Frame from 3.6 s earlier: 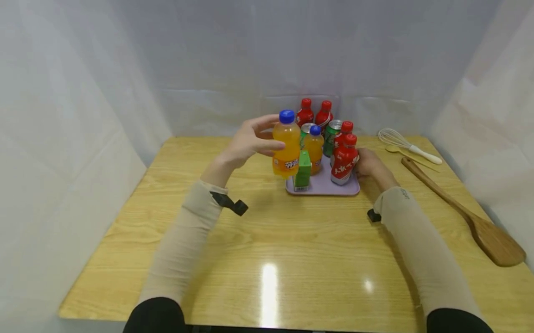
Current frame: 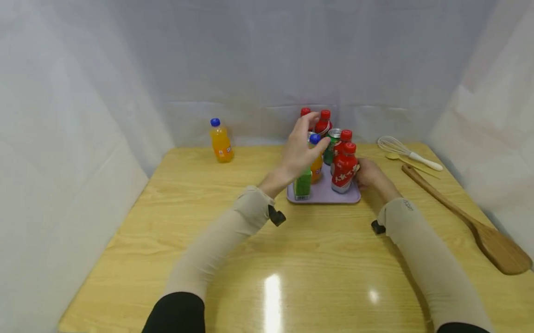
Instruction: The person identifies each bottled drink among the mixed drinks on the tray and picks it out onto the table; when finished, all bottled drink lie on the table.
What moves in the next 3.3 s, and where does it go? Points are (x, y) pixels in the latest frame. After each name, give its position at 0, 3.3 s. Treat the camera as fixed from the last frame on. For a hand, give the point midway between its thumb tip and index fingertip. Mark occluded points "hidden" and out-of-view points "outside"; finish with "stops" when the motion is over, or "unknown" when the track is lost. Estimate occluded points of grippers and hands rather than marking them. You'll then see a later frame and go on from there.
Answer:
red bottle with red cap: (345, 169) (351, 147)

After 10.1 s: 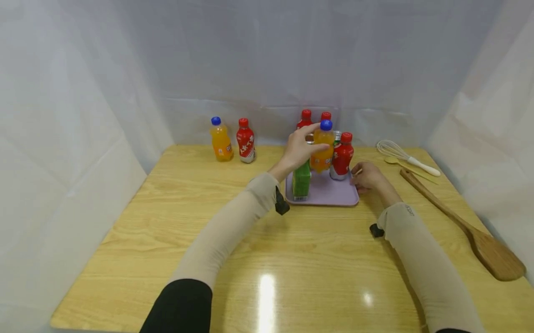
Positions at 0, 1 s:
orange soda bottle with blue cap: (322, 147) (313, 123)
left hand: (317, 135) (303, 108)

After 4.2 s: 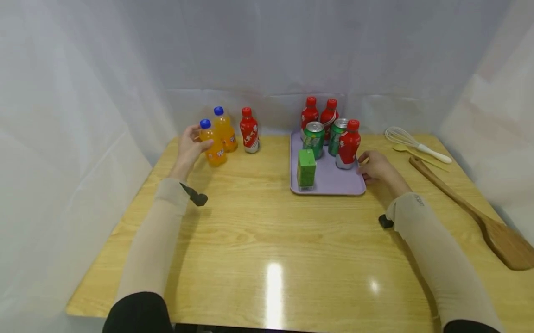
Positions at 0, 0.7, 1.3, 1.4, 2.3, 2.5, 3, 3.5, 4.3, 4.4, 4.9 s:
red bottle with red cap: (349, 145) (349, 145) (349, 145) (349, 145) (349, 145) (349, 145) (349, 145) (351, 145) (356, 146) (357, 145) (361, 140)
left hand: (203, 135) (214, 119) (284, 115) (296, 117) (336, 133) (337, 134) (340, 136) (342, 138) (349, 140) (350, 140) (354, 135)

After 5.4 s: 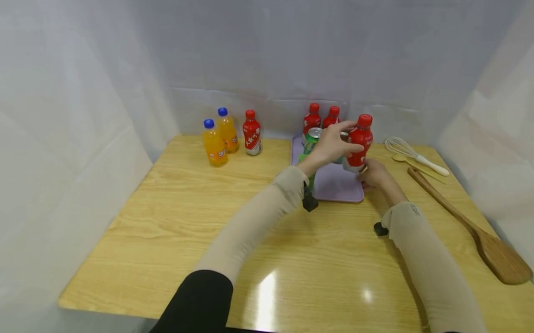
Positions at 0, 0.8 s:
red bottle with red cap: (359, 144) (344, 125)
left hand: (351, 135) (334, 116)

